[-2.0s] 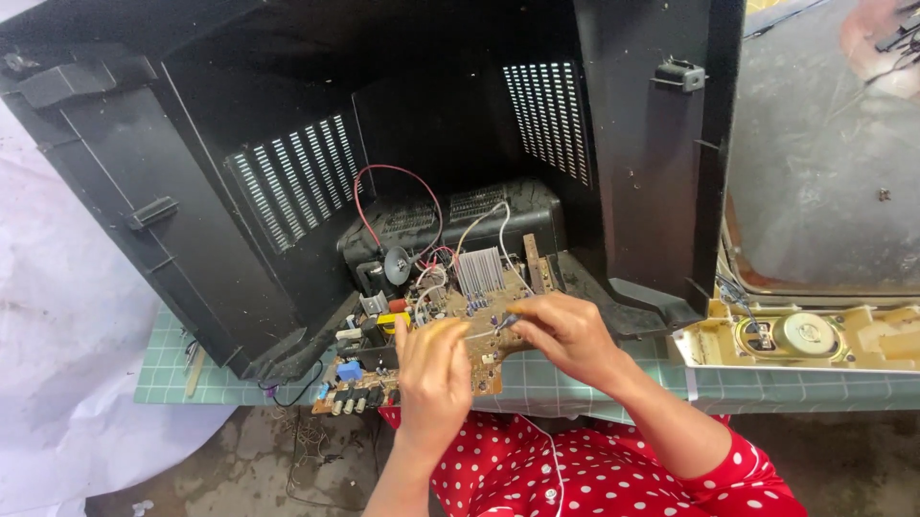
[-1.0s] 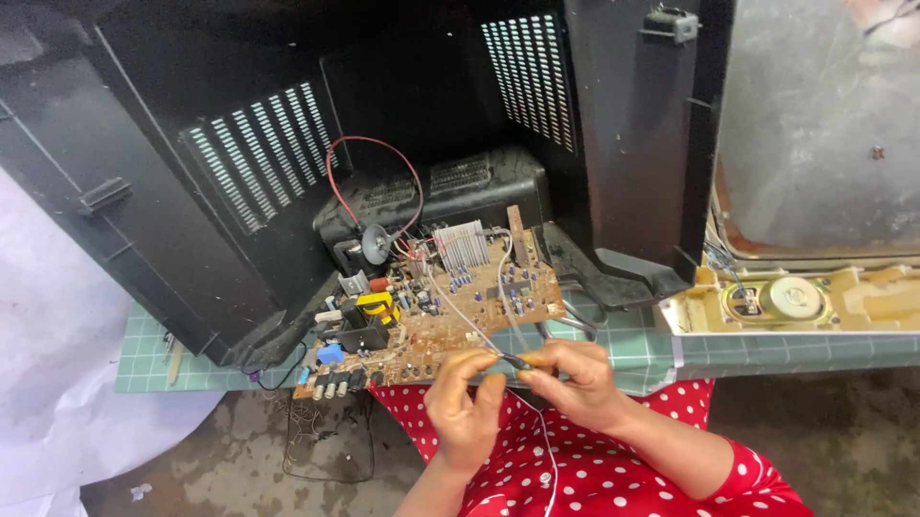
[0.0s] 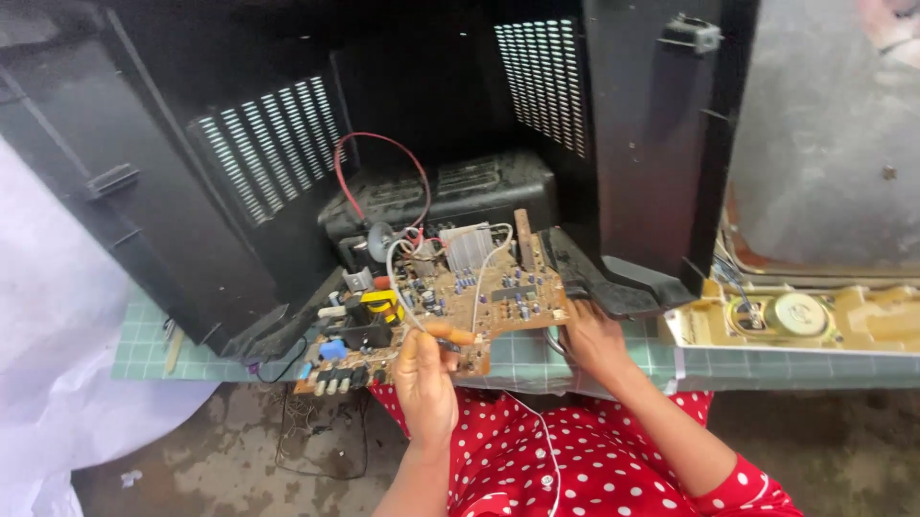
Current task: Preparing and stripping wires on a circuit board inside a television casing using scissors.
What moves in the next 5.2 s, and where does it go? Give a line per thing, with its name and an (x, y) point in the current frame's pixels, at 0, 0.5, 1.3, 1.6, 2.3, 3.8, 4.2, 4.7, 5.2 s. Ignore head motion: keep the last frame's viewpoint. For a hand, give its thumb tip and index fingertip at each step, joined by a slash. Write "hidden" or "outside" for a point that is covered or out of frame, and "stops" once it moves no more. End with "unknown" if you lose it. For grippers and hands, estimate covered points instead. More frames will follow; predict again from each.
metal scissors: (558, 342) (614, 382) (542, 400) (525, 398) (533, 393) (535, 392) stops
white insulated wire: (477, 287) (462, 275) (474, 282) stops
small black wire sleeve: (447, 345) (432, 317) (444, 328) (444, 327) (452, 327) (457, 330) (463, 334) stops
left hand: (424, 337)/(447, 331) (426, 331)/(425, 299) (437, 332)/(442, 298) (439, 331)/(445, 298) (447, 335)/(455, 303) (458, 341)/(468, 314) (466, 345)/(471, 314) (475, 350)/(469, 304) (476, 352)/(464, 303)
right hand: (565, 326)/(566, 293) (615, 409)/(613, 359) (610, 440)/(509, 379) (599, 446)/(502, 380) (564, 436)/(505, 376) (602, 424)/(503, 388) (541, 417)/(515, 397) (556, 413)/(513, 393) (543, 426)/(510, 388)

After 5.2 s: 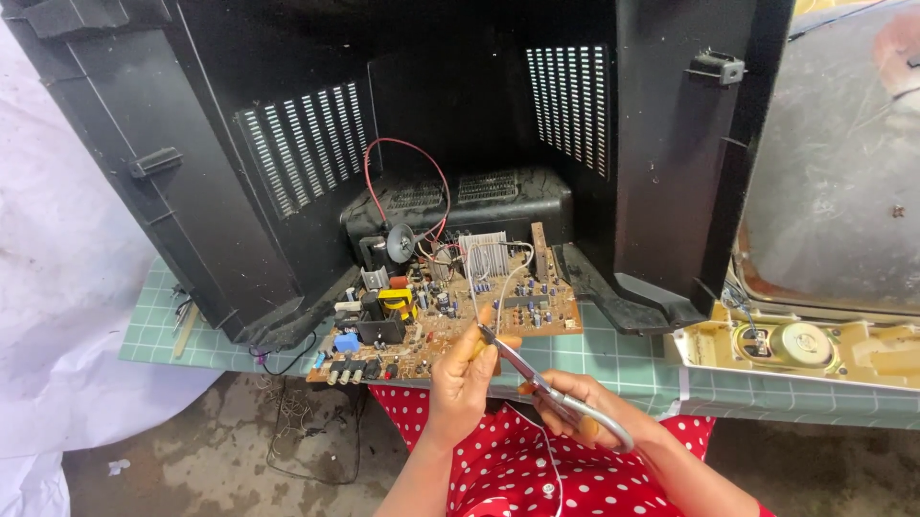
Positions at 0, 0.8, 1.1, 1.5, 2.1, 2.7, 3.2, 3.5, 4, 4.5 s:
small black wire sleeve: (484, 333) (482, 330) (487, 332) (488, 332) (494, 333) (499, 331) stops
left hand: (495, 354)/(486, 306) (482, 346)/(495, 319) (487, 347)/(497, 319) (491, 347)/(497, 315) (498, 351)/(506, 319) (504, 353)/(507, 319) (504, 352)/(512, 322) (506, 354)/(517, 327) stops
right hand: (554, 434)/(522, 396) (619, 423)/(516, 392) (611, 427)/(519, 394) (624, 424)/(520, 394) (577, 419)/(528, 401) (576, 416)/(528, 406) (606, 404)/(523, 403) (588, 408)/(528, 411) (582, 408)/(538, 418) (571, 423)/(532, 408)

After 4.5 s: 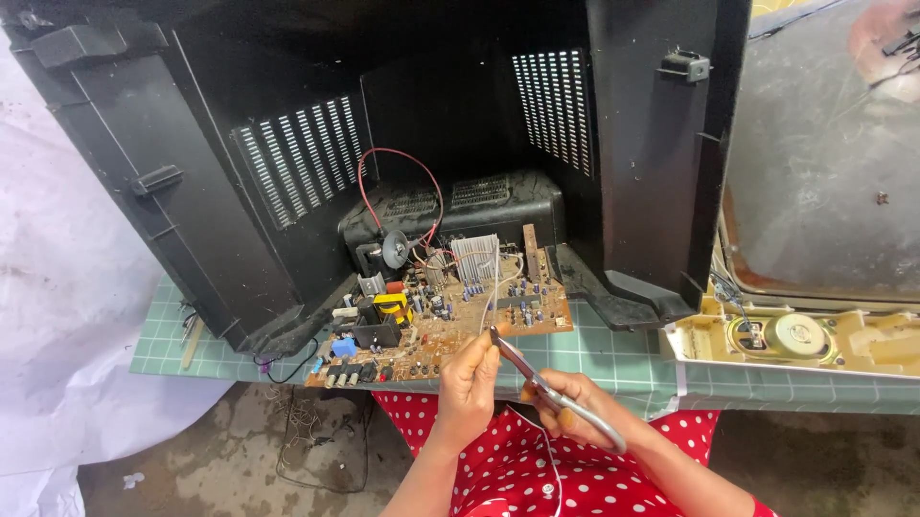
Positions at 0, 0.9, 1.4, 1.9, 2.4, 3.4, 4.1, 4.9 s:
metal scissors: (553, 396) (561, 397) (558, 399) (557, 397) (556, 399) (554, 394) (553, 394) (574, 397)
right hand: (563, 419)/(527, 407) (563, 416)/(534, 409) (561, 424)/(531, 408) (585, 421)/(529, 403) (584, 421)/(516, 390) (566, 410)/(515, 392) (554, 411)/(525, 398) (626, 426)/(532, 398)

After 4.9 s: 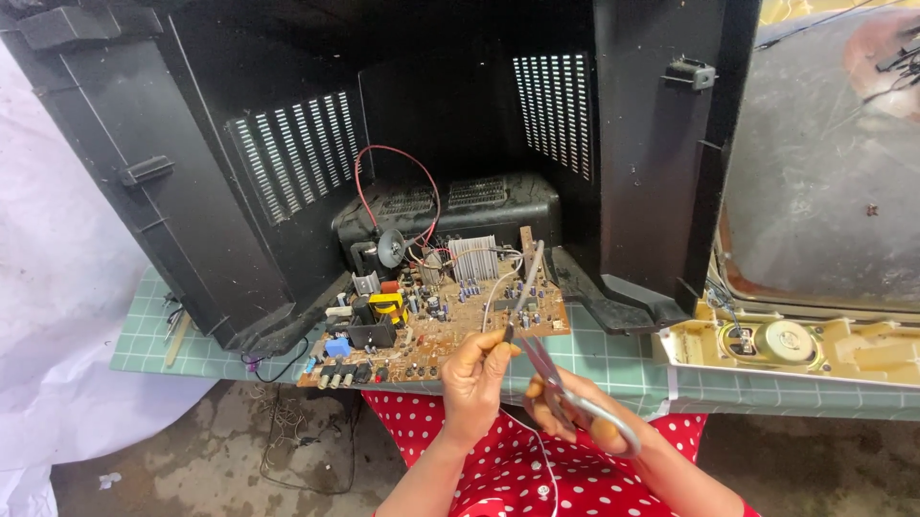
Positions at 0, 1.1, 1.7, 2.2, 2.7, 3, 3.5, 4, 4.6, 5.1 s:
metal scissors: (569, 398) (566, 363) (561, 358) hidden hidden hidden hidden hidden hidden hidden
white insulated wire: (493, 290) (491, 287) (488, 281) (497, 271) (511, 267) (514, 265) (509, 276) stops
small black wire sleeve: (509, 333) (493, 325) (487, 321) (498, 322) (494, 316) (490, 318) (496, 323) (502, 320) (505, 328) (506, 326)
left hand: (511, 352)/(513, 335) (493, 345)/(493, 327) (490, 339)/(489, 326) (498, 339)/(496, 328) (485, 326)/(489, 330) (483, 326)/(489, 319) (486, 333)/(498, 334) (499, 335)/(497, 319) (499, 342)/(501, 339) (510, 340)/(507, 336)
right hand: (622, 426)/(526, 398) (569, 355)/(567, 309) (567, 350)/(566, 309) (513, 350)/(506, 316) (512, 328)/(506, 315) (504, 330)/(501, 316) (516, 332)/(510, 338) (516, 330)/(515, 332) (521, 327)/(520, 339) (519, 327)/(517, 340)

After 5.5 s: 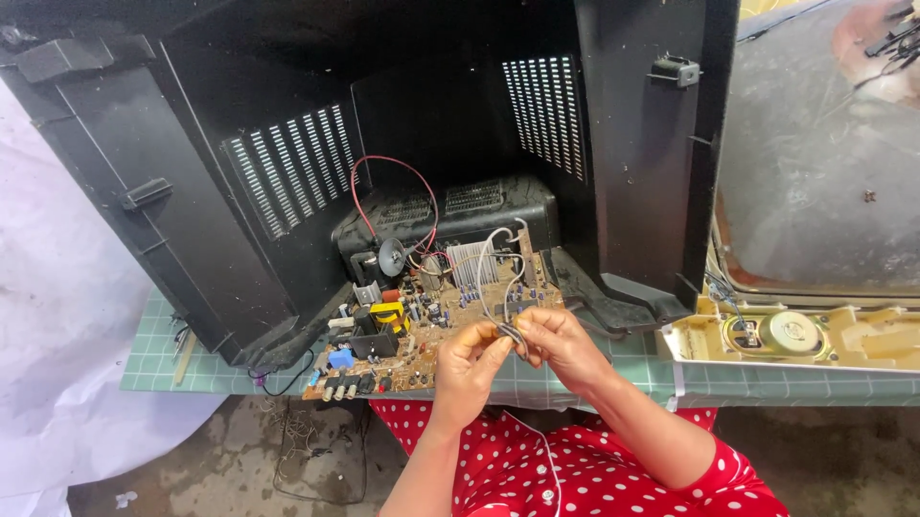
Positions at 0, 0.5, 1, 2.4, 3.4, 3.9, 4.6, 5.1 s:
white insulated wire: (509, 284) (495, 277) (511, 257) (539, 244) (514, 279) (515, 278) (501, 267) (501, 267)
small black wire sleeve: (510, 333) (510, 325) hidden (470, 322) (513, 332) (512, 332) (469, 327) (262, 437)
left hand: (508, 344)/(513, 339) (502, 342)/(500, 331) (512, 347)/(510, 344) (473, 328)/(479, 326) (512, 349)/(513, 340) (509, 346)/(510, 337) (470, 334)/(476, 328) (266, 444)/(245, 432)
right hand: (520, 324)/(518, 340) (517, 343)/(520, 315) (525, 333)/(523, 337) (577, 312)/(576, 318) (525, 333)/(522, 336) (520, 344)/(516, 325) (551, 329)/(550, 324) (578, 312)/(579, 289)

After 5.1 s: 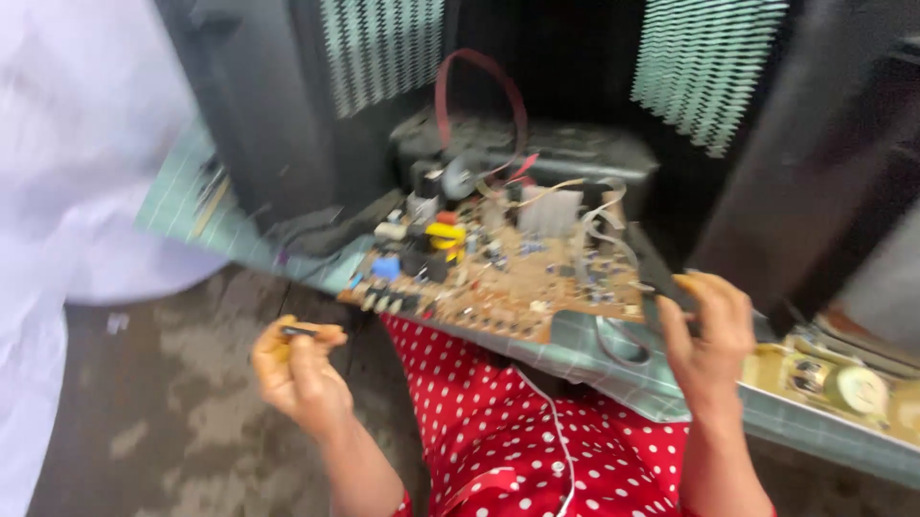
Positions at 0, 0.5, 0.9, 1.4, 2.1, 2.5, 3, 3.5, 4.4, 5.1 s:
white insulated wire: (594, 233) (594, 233) (594, 233) (594, 233) (594, 233) (594, 233) (595, 218) (611, 221) (615, 255) (617, 258)
left hand: (302, 340)/(283, 323) (336, 379)/(332, 369) (316, 371)/(312, 364) (273, 325)/(245, 319) (527, 256)/(537, 229) (563, 218)/(552, 224) (587, 217)/(571, 224) (599, 212)/(593, 226) (594, 232)/(603, 228) (592, 238)/(593, 242)
right hand: (667, 303)/(682, 279) (719, 332)/(725, 316) (699, 325)/(697, 317) (695, 336)/(698, 326) (706, 351)/(711, 341) (725, 363)/(730, 353) (722, 367)/(731, 356) (719, 365)/(725, 353) (629, 330)/(639, 293) (627, 315)/(626, 315)

